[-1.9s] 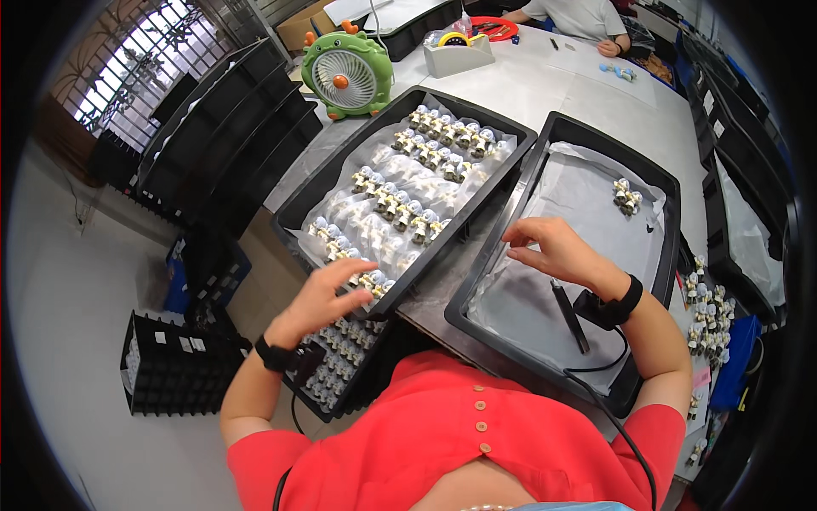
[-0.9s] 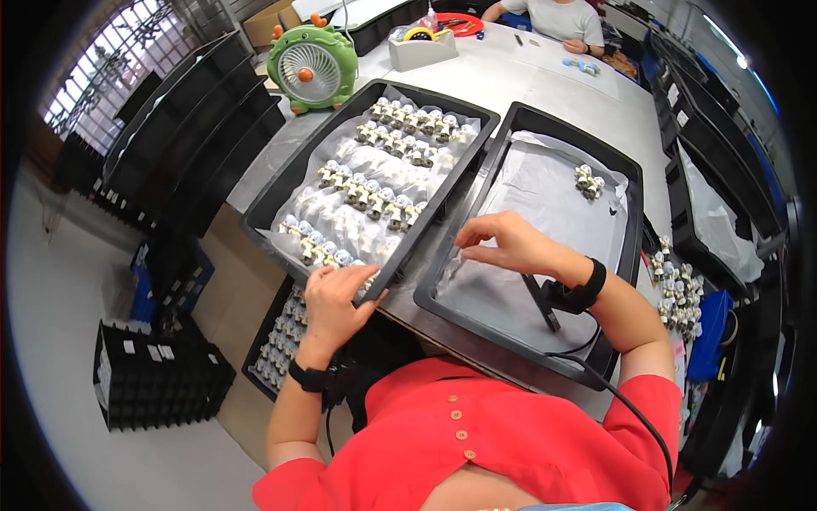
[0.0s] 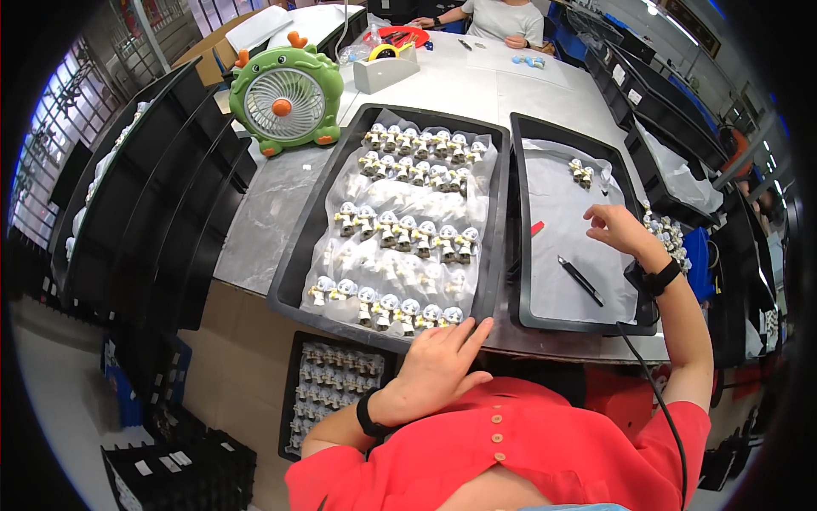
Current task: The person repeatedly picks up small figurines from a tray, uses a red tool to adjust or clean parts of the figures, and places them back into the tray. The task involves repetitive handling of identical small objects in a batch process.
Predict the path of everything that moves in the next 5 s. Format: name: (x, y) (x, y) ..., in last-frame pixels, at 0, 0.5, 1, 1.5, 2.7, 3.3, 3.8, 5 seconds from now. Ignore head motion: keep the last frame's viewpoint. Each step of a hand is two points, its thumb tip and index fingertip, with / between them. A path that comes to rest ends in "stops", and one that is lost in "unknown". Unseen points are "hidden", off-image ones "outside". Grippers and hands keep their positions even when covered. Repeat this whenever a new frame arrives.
small white-haired figurine: (576, 170) (576, 170) (576, 170) (576, 170) (559, 172) (547, 206) stops
left hand: (486, 378)/(487, 320) outside/(628, 508) outside/(723, 428) (654, 434)/(722, 358) (567, 237)/(561, 225) (543, 218)/(524, 187) (534, 205)/(521, 188) (530, 200)/(542, 208)
right hand: (592, 233)/(590, 219) (565, 232)/(559, 214) (552, 246)/(543, 228) (549, 250)/(539, 232) (565, 192)/(552, 155) (542, 238)/(542, 184) (543, 241)/(537, 187) (547, 244)/(554, 175)

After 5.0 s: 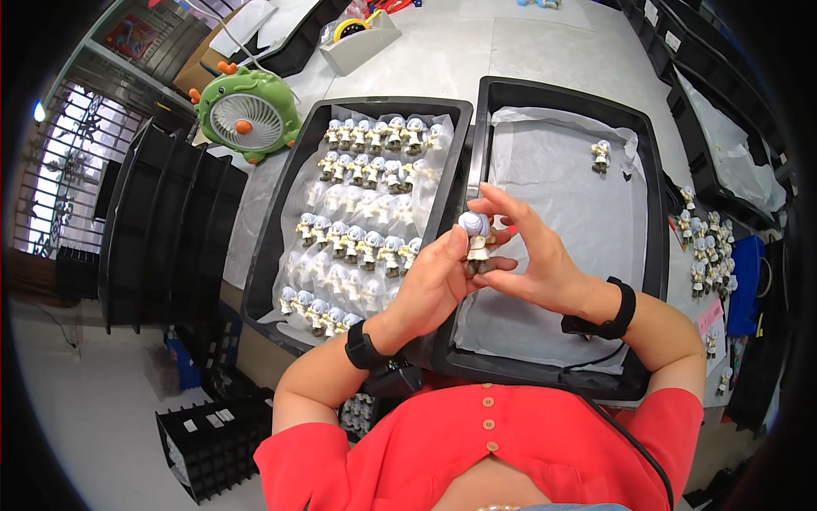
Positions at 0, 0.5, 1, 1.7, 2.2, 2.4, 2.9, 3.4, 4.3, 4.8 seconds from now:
small white-haired figurine: (475, 241) (476, 239) (483, 240) (384, 187) (428, 197) (428, 199) (426, 204) (424, 207) (432, 197) (429, 194)
left hand: (455, 222)/(495, 220) (461, 226)/(489, 209) (489, 260)/(488, 209) (395, 193)/(388, 171) (433, 210)/(422, 192) (432, 211)/(420, 193) (424, 202)/(414, 190) (421, 245)/(427, 231) (435, 213)/(428, 184) (430, 205)/(424, 185)
right hand: (489, 274)/(485, 186) (490, 269)/(481, 191) (492, 260)/(482, 203) (510, 224)/(500, 189) (514, 217)/(506, 198) (514, 217)/(506, 198) (518, 210)/(510, 193) (522, 206)/(516, 191) (522, 205)/(517, 190) (523, 211)/(516, 195)

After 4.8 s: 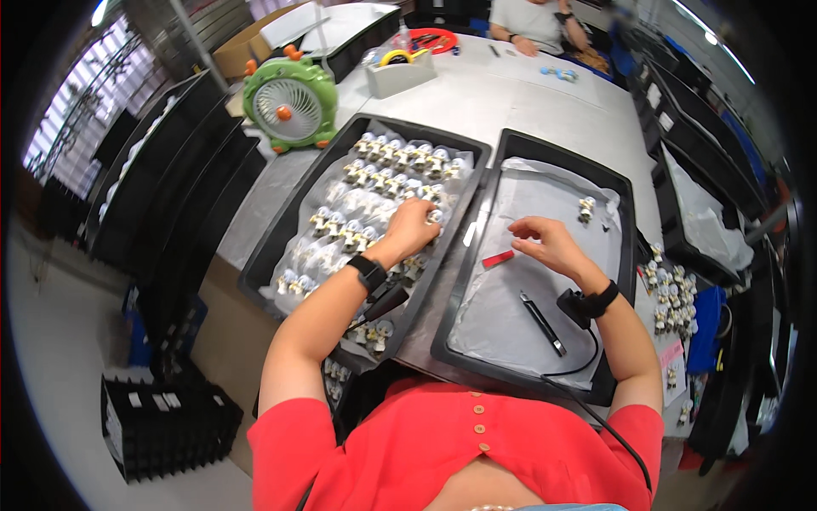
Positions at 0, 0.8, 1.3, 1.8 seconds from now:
small white-haired figurine: (586, 210) (555, 190) (502, 229) (495, 244)
left hand: (435, 226)/(432, 209) (479, 235)/(483, 194) (505, 255)/(497, 202) (491, 250)/(488, 214)
right hand: (516, 242)/(512, 228) (550, 211)/(556, 173) (496, 264)/(508, 203) (492, 278)/(508, 205)

